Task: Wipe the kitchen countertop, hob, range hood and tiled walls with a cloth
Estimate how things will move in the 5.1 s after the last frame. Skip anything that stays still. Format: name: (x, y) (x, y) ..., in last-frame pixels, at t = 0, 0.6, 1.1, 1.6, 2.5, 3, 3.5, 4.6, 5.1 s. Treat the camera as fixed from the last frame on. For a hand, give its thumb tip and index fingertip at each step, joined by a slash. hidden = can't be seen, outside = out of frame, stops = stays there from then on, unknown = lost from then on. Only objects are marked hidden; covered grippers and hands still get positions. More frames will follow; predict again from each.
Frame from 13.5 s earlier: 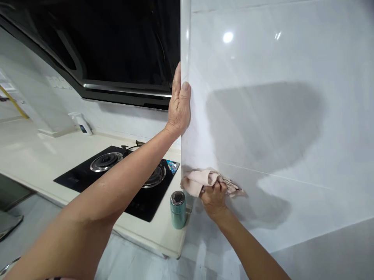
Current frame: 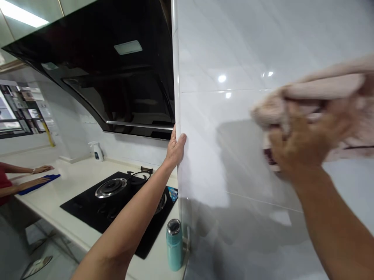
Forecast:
pale pink cloth with purple trim: (313, 113) (198, 194) hidden hidden outside (288, 227) (238, 264) hidden outside
right hand: (269, 132)/(285, 105) (186, 208)/(181, 198) unknown

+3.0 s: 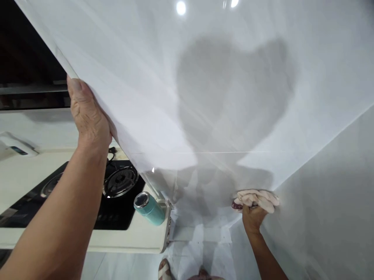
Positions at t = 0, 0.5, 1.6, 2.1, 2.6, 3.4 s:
pale pink cloth with purple trim: (244, 170) (209, 203) hidden (208, 213) (250, 207) (204, 165)
left hand: (76, 83)/(90, 71) (76, 81)/(84, 65) unknown

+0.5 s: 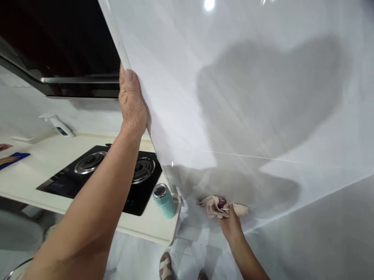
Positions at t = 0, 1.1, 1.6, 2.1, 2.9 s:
pale pink cloth with purple trim: (221, 207) hidden (219, 217) (268, 220) (225, 167)

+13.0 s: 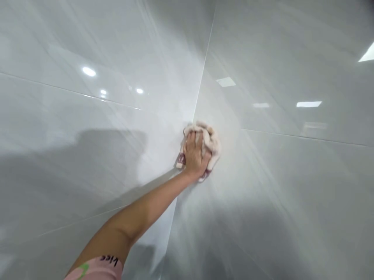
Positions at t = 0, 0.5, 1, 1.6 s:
pale pink cloth with purple trim: (200, 148) (278, 111) (335, 179) (245, 130)
left hand: (209, 150)/(203, 132) (303, 128)/(284, 97) (348, 211)/(332, 155) (213, 180)/(207, 160)

